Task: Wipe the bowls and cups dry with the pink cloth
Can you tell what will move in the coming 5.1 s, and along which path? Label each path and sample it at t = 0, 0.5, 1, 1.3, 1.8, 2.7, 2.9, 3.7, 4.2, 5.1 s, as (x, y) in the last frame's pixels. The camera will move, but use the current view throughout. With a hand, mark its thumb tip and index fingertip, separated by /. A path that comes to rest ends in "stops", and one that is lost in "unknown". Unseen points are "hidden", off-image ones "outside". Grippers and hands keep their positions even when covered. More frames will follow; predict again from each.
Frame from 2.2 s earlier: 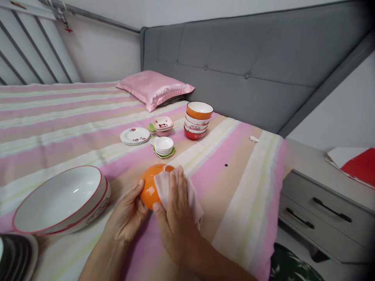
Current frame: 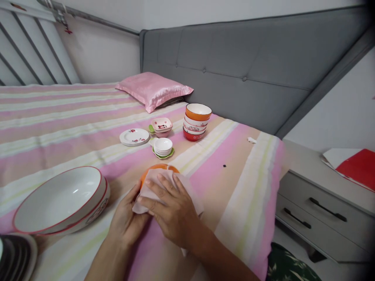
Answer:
orange bowl: (159, 181) (151, 175) (155, 187) (160, 193) (165, 205) (186, 185) (186, 186) (155, 212) (177, 189) (162, 205)
pink cloth: (167, 195) (165, 191) (180, 216) (184, 218) (179, 210) (185, 219) (184, 219) (158, 200) (185, 218) (160, 199)
left hand: (143, 185)/(153, 178) (130, 184)/(144, 169) (130, 186)/(137, 170) (140, 185)/(140, 179) (159, 192)/(168, 201) (172, 199)/(177, 190) (172, 199)/(177, 198) (161, 198)/(163, 185) (165, 194)/(173, 189) (164, 199)/(167, 201)
right hand: (151, 209)/(137, 198) (160, 202)/(147, 189) (186, 184)/(182, 163) (189, 177)/(178, 162) (177, 190)/(166, 174) (202, 165)/(194, 160) (201, 165)/(193, 160) (157, 209)/(147, 186) (195, 169)/(185, 163) (164, 203)/(153, 185)

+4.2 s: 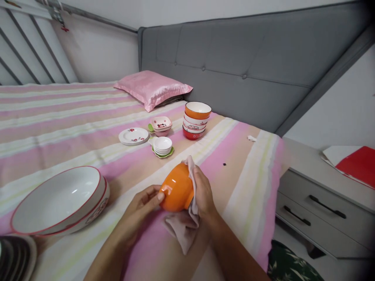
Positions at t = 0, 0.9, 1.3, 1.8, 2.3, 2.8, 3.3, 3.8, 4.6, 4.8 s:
orange bowl: (177, 188) (162, 204) (168, 196) (167, 194) (165, 199) (169, 187) (172, 188) (162, 197) (172, 187) (174, 185)
pink cloth: (185, 217) (160, 198) (182, 219) (181, 220) (172, 204) (184, 218) (185, 219) (178, 216) (183, 217) (184, 217)
left hand: (165, 193)/(173, 188) (163, 198)/(167, 200) (163, 194)/(171, 196) (161, 192)/(169, 190) (160, 190)/(163, 195) (163, 199)/(169, 184) (167, 216)/(175, 202) (157, 195)/(164, 190) (169, 200)/(175, 194) (170, 201)/(176, 197)
right hand: (195, 168)/(185, 162) (164, 202)/(153, 185) (179, 180)/(169, 168) (181, 180)/(174, 165) (169, 192)/(162, 174) (190, 169)/(181, 166) (191, 168)/(182, 166) (175, 189)/(168, 168) (189, 173)/(185, 158) (194, 168)/(187, 159)

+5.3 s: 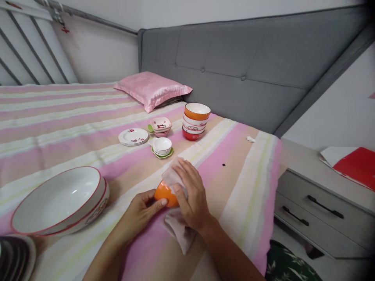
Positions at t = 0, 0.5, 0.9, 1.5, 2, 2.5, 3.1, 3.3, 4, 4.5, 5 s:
orange bowl: (169, 191) (167, 193) (178, 186) (176, 188) (169, 190) (173, 187) (164, 192) (165, 189) (174, 185) (169, 191) (158, 201)
pink cloth: (179, 214) (177, 216) (184, 216) (185, 217) (182, 209) (188, 213) (178, 209) (181, 214) (183, 214) (181, 214) (167, 198)
left hand: (170, 200)/(172, 204) (170, 199)/(171, 205) (171, 203)/(173, 195) (167, 199)/(168, 200) (169, 196)/(170, 196) (169, 196)/(173, 192) (163, 191)/(162, 198) (165, 191)/(166, 192) (164, 191)/(164, 203) (159, 189)/(155, 205) (157, 193)/(152, 204)
right hand: (178, 185)/(173, 166) (172, 189)/(164, 175) (194, 169)/(189, 158) (192, 170)/(184, 159) (176, 185)/(170, 168) (186, 177)/(181, 160) (171, 186)/(165, 168) (174, 179)/(167, 164) (189, 166)/(181, 157) (179, 178)/(173, 162) (158, 202)/(154, 178)

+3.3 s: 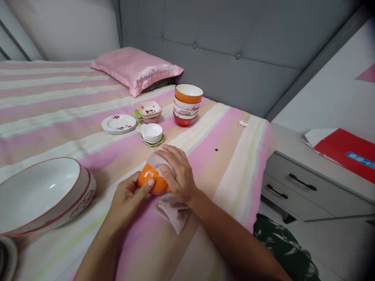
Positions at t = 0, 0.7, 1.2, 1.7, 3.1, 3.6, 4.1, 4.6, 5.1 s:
orange bowl: (154, 177) (164, 173) (159, 180) (147, 190) (150, 187) (162, 172) (161, 175) (138, 197) (163, 173)
pink cloth: (172, 201) (173, 199) (171, 199) (155, 186) (159, 184) (172, 200) (172, 201) (146, 188) (174, 198)
left hand: (154, 180)/(156, 181) (153, 180)/(154, 191) (148, 178)/(145, 194) (145, 182)/(141, 194) (145, 180)/(147, 190) (148, 179)/(154, 183) (155, 185)/(154, 190) (143, 182)/(145, 175) (154, 182)/(160, 177)
right hand: (163, 167)/(155, 152) (180, 152)/(170, 144) (169, 165)/(161, 149) (146, 192)/(140, 167) (145, 188)/(138, 167) (178, 157)/(170, 144) (179, 158)/(170, 146) (137, 206)/(132, 174) (181, 158)/(174, 145)

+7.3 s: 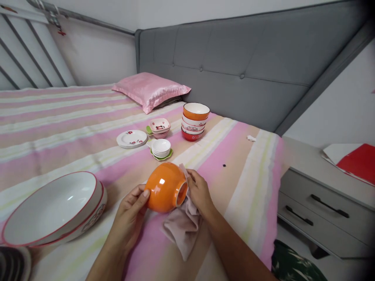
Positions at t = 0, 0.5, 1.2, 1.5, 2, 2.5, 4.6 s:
orange bowl: (166, 187) (155, 180) (168, 179) (183, 147) (202, 95) (197, 98) (195, 108)
pink cloth: (183, 222) (182, 222) (175, 211) stops
left hand: (150, 189)/(153, 191) (163, 198)/(164, 192) (154, 198)/(148, 189) (150, 193)/(148, 189) (156, 194)/(154, 195) (155, 195)/(154, 200) (154, 195)/(154, 200)
right hand: (188, 175)/(183, 173) (188, 173)/(180, 175) (184, 180)/(178, 179) (196, 155)/(194, 157) (212, 102)/(215, 100) (206, 100)/(207, 103) (204, 105)/(206, 104)

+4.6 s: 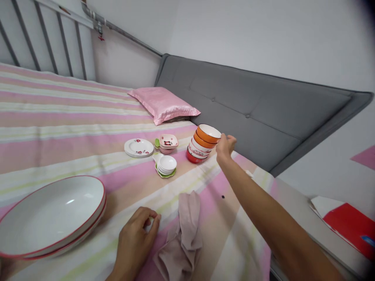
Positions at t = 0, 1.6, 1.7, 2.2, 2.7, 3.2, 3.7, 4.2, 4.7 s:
pink cloth: (183, 237) (183, 237) (183, 237) (183, 237) (183, 237) (183, 237) (183, 236) (187, 227) (179, 204)
white bowl with red rim: (52, 216) (52, 216) (55, 220) (54, 222) (130, 179) (152, 192) (147, 196) (166, 204) (154, 200)
left hand: (159, 216)/(156, 221) (160, 222)/(159, 220) (158, 224)/(159, 221) (156, 224)/(157, 222) (150, 212)/(149, 215) (149, 212)/(144, 203) (156, 215)/(152, 219) (165, 217)/(161, 212) (153, 207)/(155, 203)
right hand: (219, 136)/(221, 135) (55, 262)/(59, 239) (57, 260)/(65, 245) (66, 255)/(71, 254) (129, 209)/(125, 211) (153, 214)/(149, 213) (190, 193)/(195, 186) (197, 182)/(194, 184) (188, 198)/(189, 186)

